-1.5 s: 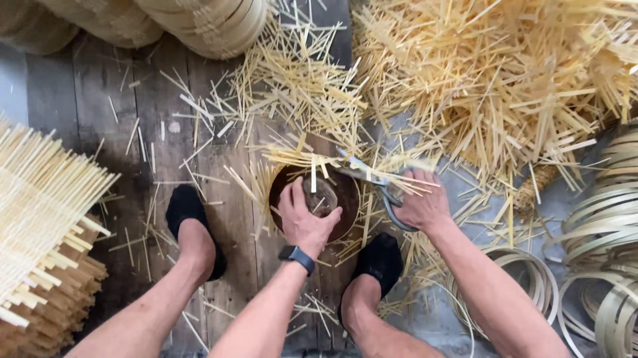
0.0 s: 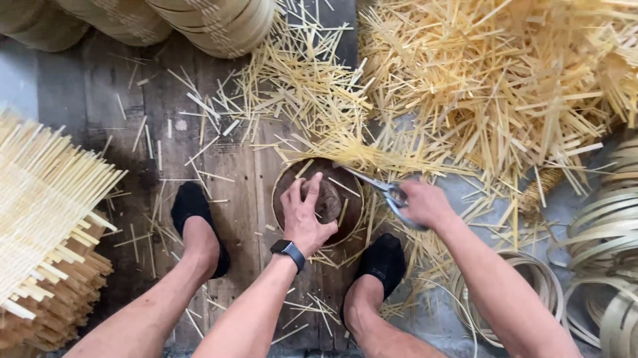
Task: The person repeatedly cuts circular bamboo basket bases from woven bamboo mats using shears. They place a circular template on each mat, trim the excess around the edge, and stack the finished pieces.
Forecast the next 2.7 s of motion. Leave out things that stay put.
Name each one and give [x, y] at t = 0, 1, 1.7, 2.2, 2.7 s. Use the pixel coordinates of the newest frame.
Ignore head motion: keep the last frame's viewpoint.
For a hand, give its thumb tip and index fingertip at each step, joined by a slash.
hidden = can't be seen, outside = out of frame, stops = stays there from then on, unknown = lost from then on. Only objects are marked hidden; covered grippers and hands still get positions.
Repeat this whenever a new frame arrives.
metal shears with blue-grey handles: [387, 189] [374, 184] [405, 175] [415, 175] [378, 189]
round brown wooden template: [319, 201] [320, 207] [319, 205] [322, 211] [321, 216]
woven bamboo mat piece: [334, 161] [330, 164] [319, 205] [322, 211] [321, 216]
left hand: [333, 224]/[318, 174] [340, 228]/[328, 181] [318, 237]/[340, 196] [333, 225]/[335, 183] [310, 249]/[344, 220]
right hand: [395, 208]/[397, 198] [384, 200]/[401, 175] [407, 186]/[419, 184] [410, 190]/[425, 189] [390, 197]/[399, 182]

